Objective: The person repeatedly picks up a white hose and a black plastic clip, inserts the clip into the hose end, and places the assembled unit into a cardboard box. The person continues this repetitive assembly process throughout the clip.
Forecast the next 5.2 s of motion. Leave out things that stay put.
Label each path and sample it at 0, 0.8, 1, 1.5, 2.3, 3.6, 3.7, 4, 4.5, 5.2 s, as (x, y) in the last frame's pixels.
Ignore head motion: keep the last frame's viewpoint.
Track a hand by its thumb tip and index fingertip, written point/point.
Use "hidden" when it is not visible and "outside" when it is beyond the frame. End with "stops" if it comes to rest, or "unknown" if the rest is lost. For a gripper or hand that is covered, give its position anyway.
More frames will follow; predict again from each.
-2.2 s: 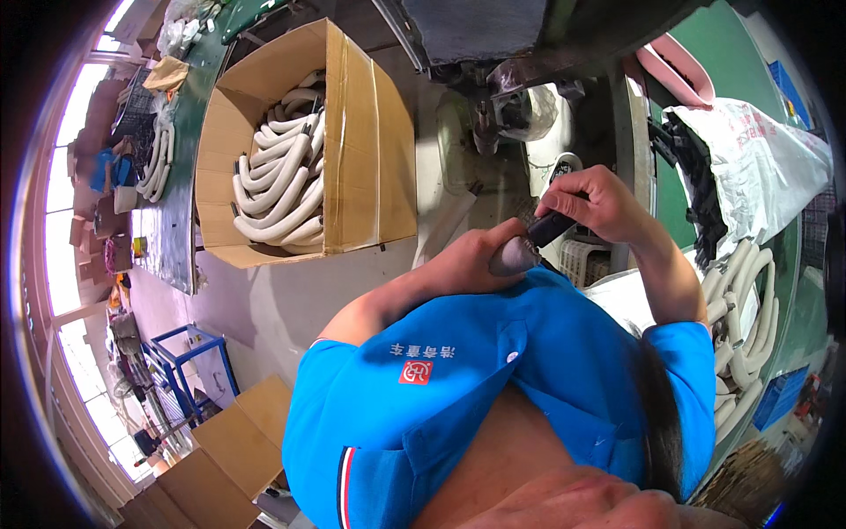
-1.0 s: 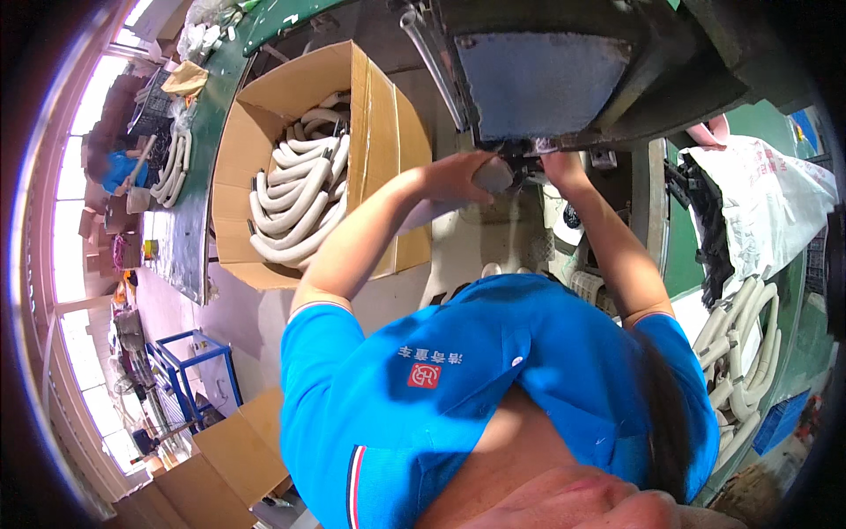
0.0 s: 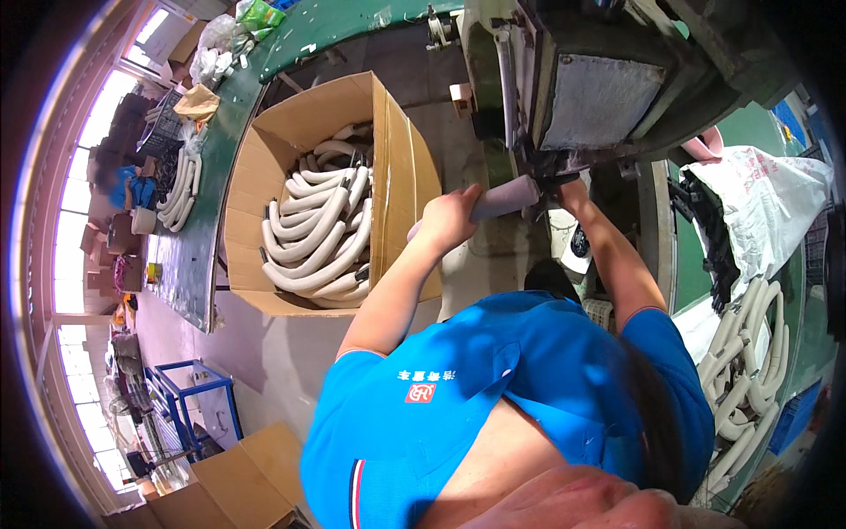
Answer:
curved white foam hose: (456, 216) (443, 254) (445, 264) (465, 295) (314, 220) hidden hidden hidden hidden hidden
black plastic clip: (559, 180) (544, 223) (550, 241) (570, 308) hidden hidden hidden hidden hidden hidden
curved white foam hose: hidden hidden hidden hidden hidden (665, 489) (665, 489) (675, 473) (688, 332) (563, 269)
left hand: (476, 222)/(476, 193) (452, 263)/(456, 243) (457, 270)/(462, 250) (501, 321)/(506, 297) (386, 223)/(377, 190) (545, 284)/(564, 273) (552, 286)/(570, 274) (585, 314)/(601, 303) (657, 350)/(684, 323) (562, 287)/(574, 247)
right hand: (542, 180)/(547, 179) (547, 172)/(550, 171) (579, 165)/(573, 169) (564, 288)/(571, 296) (540, 243)/(543, 228) (660, 494)/(664, 499) (665, 492)/(666, 497) (670, 469)/(678, 480) (699, 347)/(724, 328) (697, 266)/(701, 257)

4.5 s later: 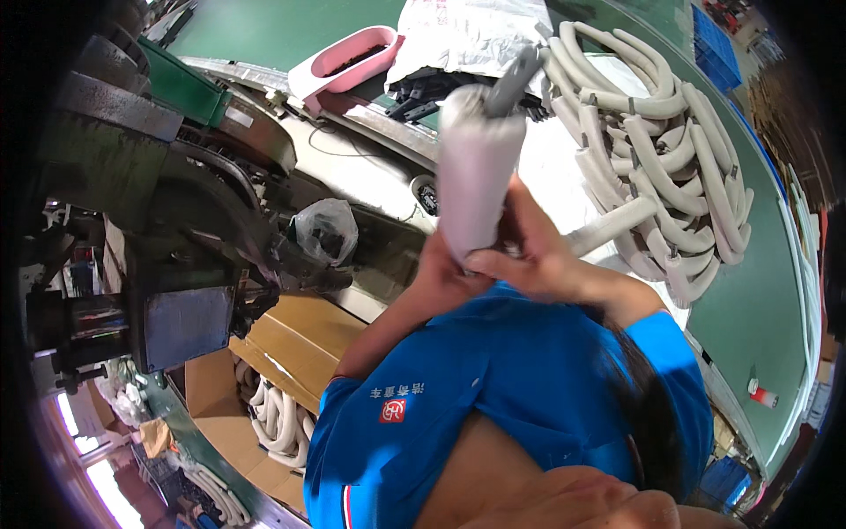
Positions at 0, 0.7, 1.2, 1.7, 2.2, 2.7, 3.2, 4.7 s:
curved white foam hose: (482, 231) (367, 318) (360, 333) (381, 360) (320, 338) (312, 339) (319, 335) (321, 321)
black plastic clip: hidden (488, 106) (385, 229) (393, 295) (320, 261) (333, 261) (341, 253) (323, 235)
left hand: (491, 267)/(483, 218) (384, 326)/(353, 299) (375, 331)/(348, 319) (395, 360)/(373, 348) (333, 336)/(311, 330) (324, 339)/(305, 331) (330, 339)/(311, 328) (330, 326)/(315, 319)
right hand: (493, 241)/(500, 186) (489, 117)/(484, 108) (400, 218)/(387, 213) (380, 274)/(382, 284) (311, 247)/(299, 244) (310, 252)/(297, 237) (323, 243)/(313, 235) (324, 231)/(320, 227)

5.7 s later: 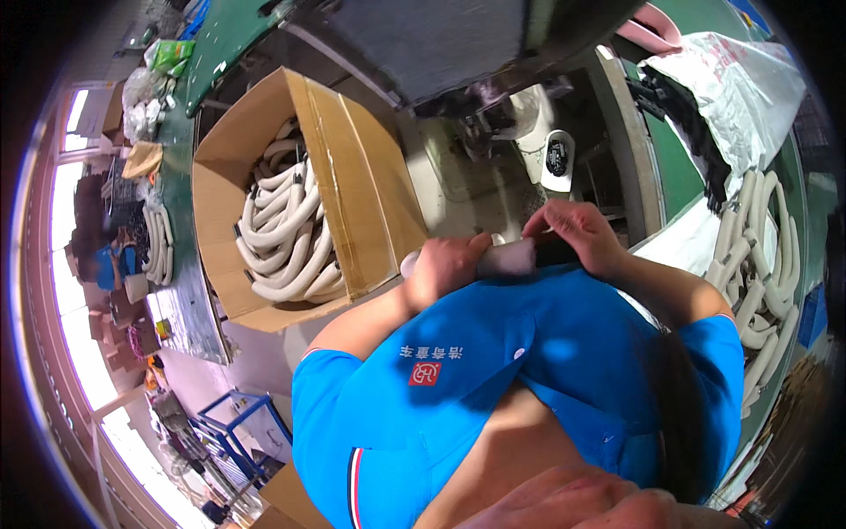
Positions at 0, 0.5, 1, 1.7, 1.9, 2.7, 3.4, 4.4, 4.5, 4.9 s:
curved white foam hose: (456, 262) (457, 249) (573, 222) (602, 218) (602, 211) (537, 207) (500, 213) (445, 223) (435, 211) (414, 171)
black plastic clip: hidden hidden hidden hidden hidden (637, 96) (590, 140) (521, 159) (507, 145) (490, 123)
left hand: (482, 266)/(481, 246) (416, 222)/(404, 213) (527, 194)/(510, 145) (604, 256)/(594, 138) (599, 250)/(599, 129) (551, 223)/(538, 192) (513, 231)/(499, 196) (467, 229)/(458, 202) (455, 214)/(445, 185) (430, 183)/(422, 154)
right hand: (545, 208)/(530, 231) (616, 177)/(604, 169) (560, 264)/(545, 236) (600, 242)/(623, 175) (592, 248)/(630, 193) (645, 108)/(647, 103) (614, 142)/(608, 136) (536, 134)/(526, 135) (517, 116)/(509, 122) (496, 104)/(492, 92)

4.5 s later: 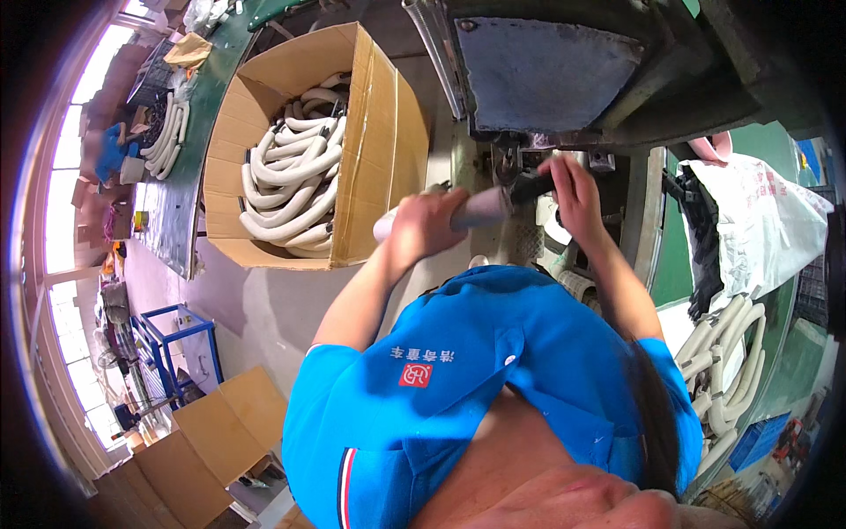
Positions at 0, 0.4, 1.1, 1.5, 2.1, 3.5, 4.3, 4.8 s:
curved white foam hose: (443, 218) (441, 175) (468, 169) (470, 171) (441, 204) (237, 187) (277, 139) (300, 115)
black plastic clip: (533, 188) (525, 160) (536, 147) (538, 146) (509, 177) (312, 104) hidden hidden
curved white foam hose: hidden hidden hidden hidden hidden hidden (685, 416) (694, 437)
left hand: (459, 229)/(462, 199) (449, 191)/(453, 162) (458, 194)/(458, 168) (461, 196)/(459, 172) (436, 230)/(437, 200) (275, 164)/(269, 140) (468, 239)/(481, 219) (615, 349)/(645, 332)
right hand: (554, 166)/(544, 168) (539, 145)/(540, 133) (529, 142)/(528, 142) (541, 145)/(543, 143) (526, 140)/(528, 141) (414, 217)/(412, 176) (685, 407)/(695, 414) (731, 467)/(738, 460)

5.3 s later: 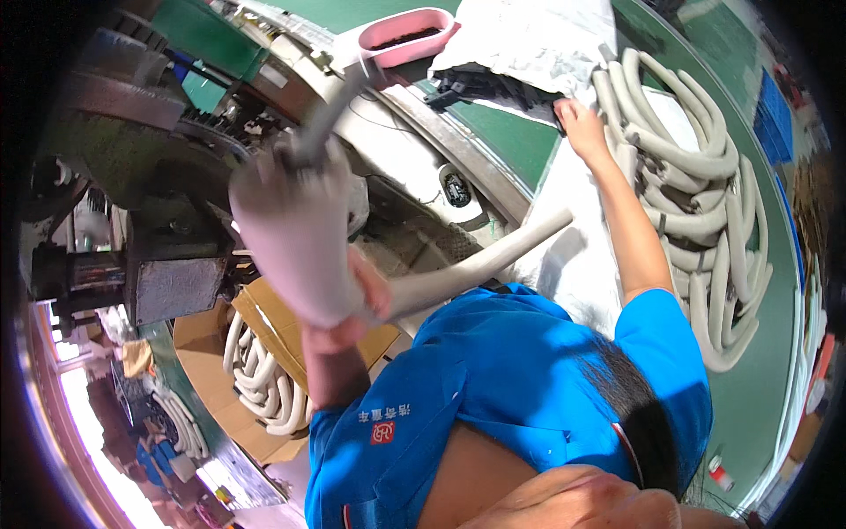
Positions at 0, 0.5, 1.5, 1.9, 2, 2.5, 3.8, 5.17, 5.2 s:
curved white foam hose: (364, 294) (367, 320) (355, 322) (367, 334) (355, 327) (311, 304) (311, 286) (353, 365) (356, 363)
black plastic clip: (560, 111) (535, 103) (357, 228) (366, 282) (353, 263) (325, 233) (369, 186) (361, 307) (366, 305)
left hand: (369, 334)/(368, 259) (382, 332)/(362, 304) (369, 330)/(348, 313) (379, 341)/(360, 324) (368, 333)/(349, 318) (323, 308)/(303, 292) (318, 298)/(302, 283) (364, 371)/(350, 358) (367, 372)/(352, 358)
right hand: (562, 110)/(559, 108) (533, 113)/(539, 110) (354, 198)/(353, 214) (351, 255)/(362, 263) (337, 242)/(347, 249) (314, 216)/(313, 207) (377, 202)/(376, 197) (340, 199)/(337, 195) (341, 201)/(338, 196)

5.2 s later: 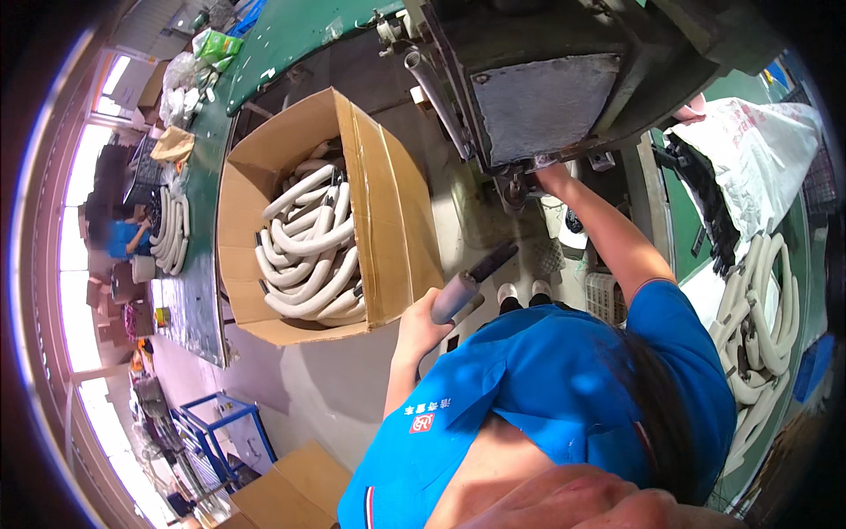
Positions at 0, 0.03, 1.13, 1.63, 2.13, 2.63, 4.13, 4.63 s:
curved white foam hose: (443, 308) (448, 308) (461, 312) (464, 310) (458, 311) (466, 304) (593, 278) (592, 285)
black plastic clip: (494, 262) (500, 264) (517, 260) (519, 257) (514, 258) (523, 252) hidden hidden
left hand: (450, 322)/(444, 299) (453, 323)/(446, 300) (466, 321)/(461, 301) (469, 320)/(460, 301) (464, 324)/(456, 306) (469, 315)/(462, 295) (506, 250)/(493, 225) (619, 285)/(609, 226)
right hand: (525, 153)/(522, 146) (523, 154)/(520, 147) (517, 170)/(513, 166) (531, 138)/(528, 138) (523, 158)/(517, 147) (528, 153)/(522, 149) (579, 322)/(569, 294) (551, 336)/(552, 306)

